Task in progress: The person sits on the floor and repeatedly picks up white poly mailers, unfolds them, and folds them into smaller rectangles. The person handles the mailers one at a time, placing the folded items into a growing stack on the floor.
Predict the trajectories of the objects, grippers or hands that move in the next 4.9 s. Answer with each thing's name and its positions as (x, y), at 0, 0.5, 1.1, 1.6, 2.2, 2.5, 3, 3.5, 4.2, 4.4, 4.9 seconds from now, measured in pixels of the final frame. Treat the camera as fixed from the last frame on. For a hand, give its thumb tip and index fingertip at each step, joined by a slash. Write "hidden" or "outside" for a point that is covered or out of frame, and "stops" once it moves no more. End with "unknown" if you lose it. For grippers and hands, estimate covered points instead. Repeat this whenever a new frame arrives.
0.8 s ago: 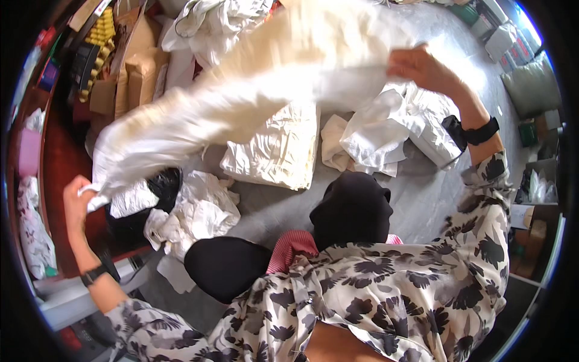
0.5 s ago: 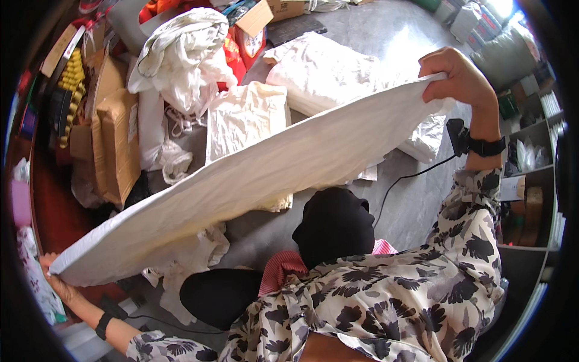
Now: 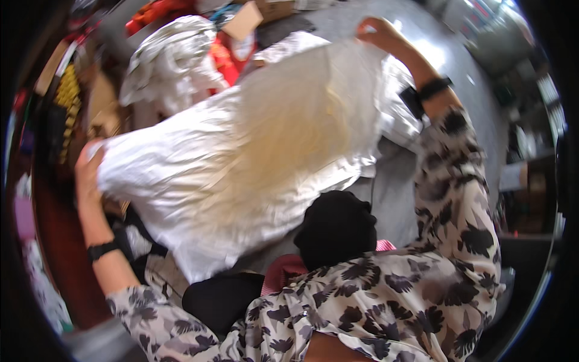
white cloth with yellow stain: (253, 149) (205, 170) (207, 184) (200, 190) (145, 173) (108, 156) (150, 104) (178, 150) (199, 105) (155, 58) (219, 145)
left hand: (101, 149)/(101, 142) (150, 126)/(145, 131) (142, 150)/(153, 147) (136, 157)/(154, 153) (37, 169)/(44, 162) unknown
right hand: (358, 36)/(358, 32) (217, 136)/(202, 130) (156, 158)/(161, 149) (156, 157)/(162, 148) (184, 117)/(187, 102) (221, 59)/(206, 29) (291, 74)/(275, 67) (251, 118)/(242, 90) outside (344, 3)/outside (312, 6)/outside

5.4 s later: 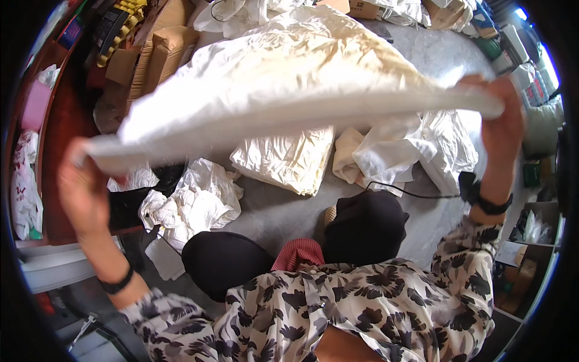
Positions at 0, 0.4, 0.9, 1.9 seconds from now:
white cloth with yellow stain: (285, 86) (298, 153) (288, 119) (285, 129)
left hand: (74, 161)/(90, 141) (212, 225)/(220, 220) (191, 116)/(210, 118) (234, 160)/(214, 153)
right hand: (479, 102)/(481, 93) (413, 164)/(415, 159) (334, 53)/(333, 60) (318, 78)/(330, 76)

